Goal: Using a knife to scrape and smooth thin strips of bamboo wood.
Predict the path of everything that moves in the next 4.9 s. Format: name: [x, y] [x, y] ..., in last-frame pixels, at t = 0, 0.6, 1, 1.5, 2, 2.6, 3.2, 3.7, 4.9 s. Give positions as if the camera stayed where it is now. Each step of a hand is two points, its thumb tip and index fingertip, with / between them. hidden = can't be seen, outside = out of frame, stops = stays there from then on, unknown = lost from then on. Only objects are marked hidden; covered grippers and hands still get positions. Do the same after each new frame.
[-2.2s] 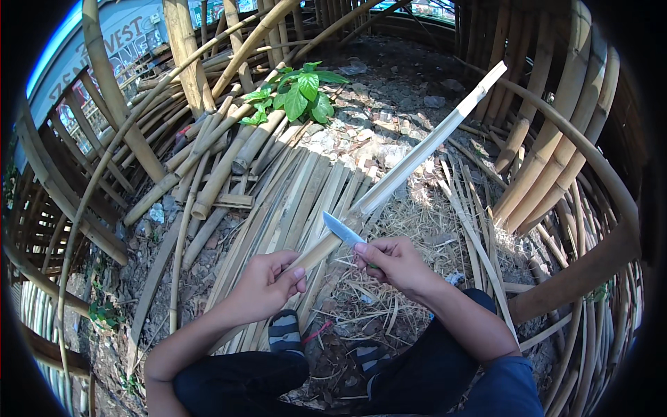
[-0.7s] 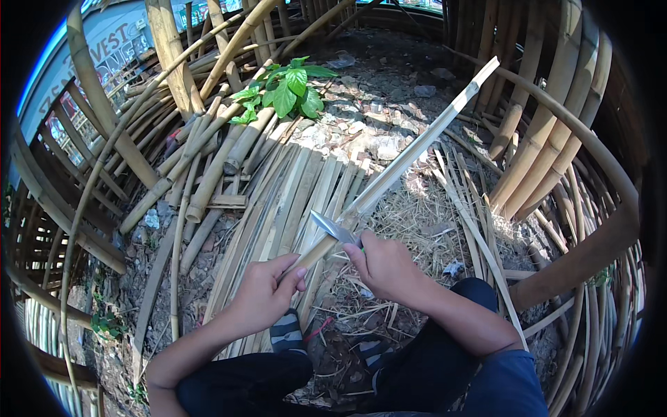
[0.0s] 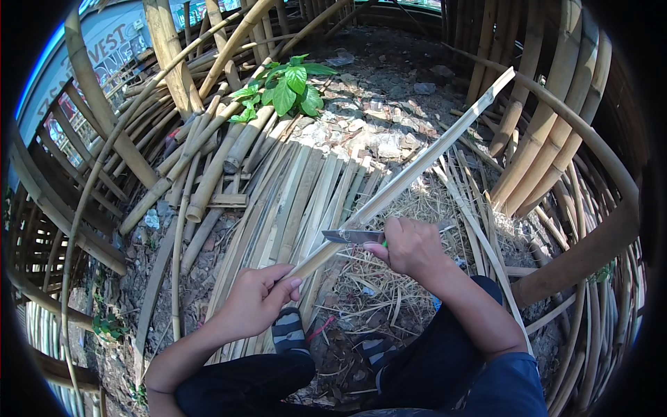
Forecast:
flat split bamboo strip: [347, 227] [299, 223] [335, 224] [391, 202] [330, 188] outside [355, 199] [333, 261] [303, 282]
green-handled knife: [367, 238] [432, 194] [432, 179] [467, 173] [429, 186] [361, 191] [408, 196] [339, 271] [396, 227]
left hand: [297, 282]/[295, 296] [266, 271]/[268, 285] [295, 272]/[296, 288] [276, 253]/[286, 238] [369, 239]/[366, 223] outside [345, 204]/[328, 225] [329, 282]/[314, 287] [305, 296]/[287, 307]
right hand: [363, 248]/[393, 237] [424, 194]/[429, 206] [409, 180]/[409, 201] [443, 167]/[442, 185] [408, 182]/[394, 202] [381, 183]/[348, 219] [415, 208]/[398, 225] [349, 277]/[350, 298] [393, 235]/[397, 261]

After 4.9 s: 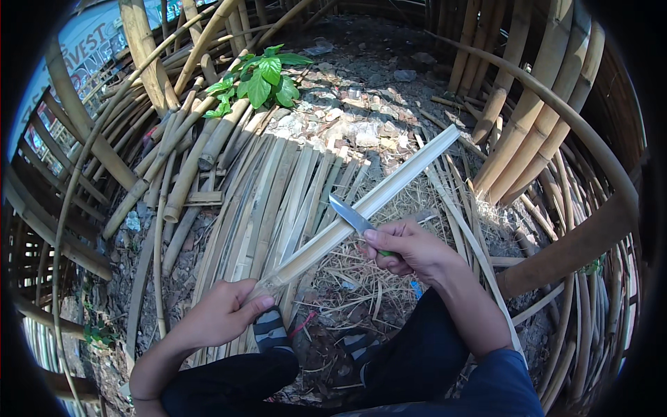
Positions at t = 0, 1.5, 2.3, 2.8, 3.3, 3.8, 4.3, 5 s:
flat split bamboo strip: [269, 286] [303, 271] [298, 268] [301, 266] [302, 253] [291, 265] [286, 267] [281, 274]
green-handled knife: [364, 226] [317, 283] [301, 288] [315, 279] [311, 262] [375, 196] [386, 193] [418, 165]
left hand: [271, 301]/[255, 311] [293, 294]/[282, 314] [288, 280]/[284, 305] [295, 283]/[292, 293] [292, 273]/[279, 290] [289, 278]/[273, 294] [287, 279]/[272, 296] [276, 287]/[263, 307]
right hand: [359, 234]/[365, 261] [323, 290]/[330, 310] [306, 299]/[328, 306] [308, 291]/[341, 274] [316, 271]/[343, 266] [373, 207]/[388, 225] [385, 203]/[401, 213] [421, 173]/[429, 188]

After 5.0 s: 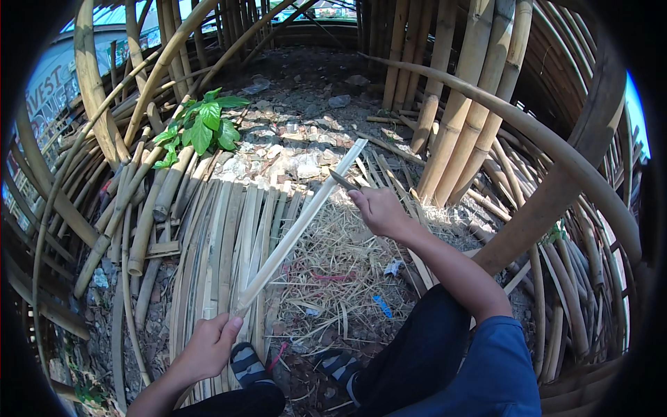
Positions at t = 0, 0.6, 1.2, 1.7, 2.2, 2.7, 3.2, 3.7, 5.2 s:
flat split bamboo strip: [241, 306] [239, 297] [242, 283] [240, 294] [238, 305] [239, 286] [253, 269] [232, 279] [246, 284]
green-handled knife: [349, 187] [418, 157] [280, 259] [328, 197] [389, 164] [316, 190] [264, 276] [308, 185] [261, 259]
left hand: [238, 318]/[231, 339] [243, 306]/[230, 324] [250, 294]/[233, 310] [247, 306]/[229, 321] [243, 314]/[225, 329] [247, 293]/[232, 312] [253, 288]/[241, 298] [242, 290]/[229, 303] [243, 296]/[238, 305]
right hand: [351, 194]/[364, 206] [416, 162]/[408, 185] [286, 271]/[305, 261] [333, 207]/[344, 215] [389, 167]/[394, 183] [320, 205]/[335, 216] [269, 287]/[287, 276] [307, 215]/[324, 224] [273, 263]/[293, 264]

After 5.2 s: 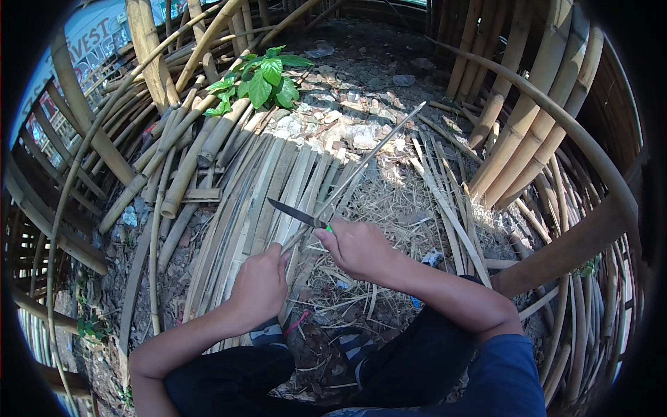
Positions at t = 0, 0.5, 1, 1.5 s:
flat split bamboo strip: [290, 244] [287, 244] [267, 253] [256, 265]
green-handled knife: [311, 221] [307, 231] [382, 168] [440, 158]
left hand: [284, 256]/[276, 265] [284, 255]/[273, 263] [263, 261]/[254, 270] [254, 271]/[247, 280]
right hand: [324, 228]/[343, 232] [313, 240]/[341, 232] [378, 181]/[396, 188] [438, 156]/[441, 175]

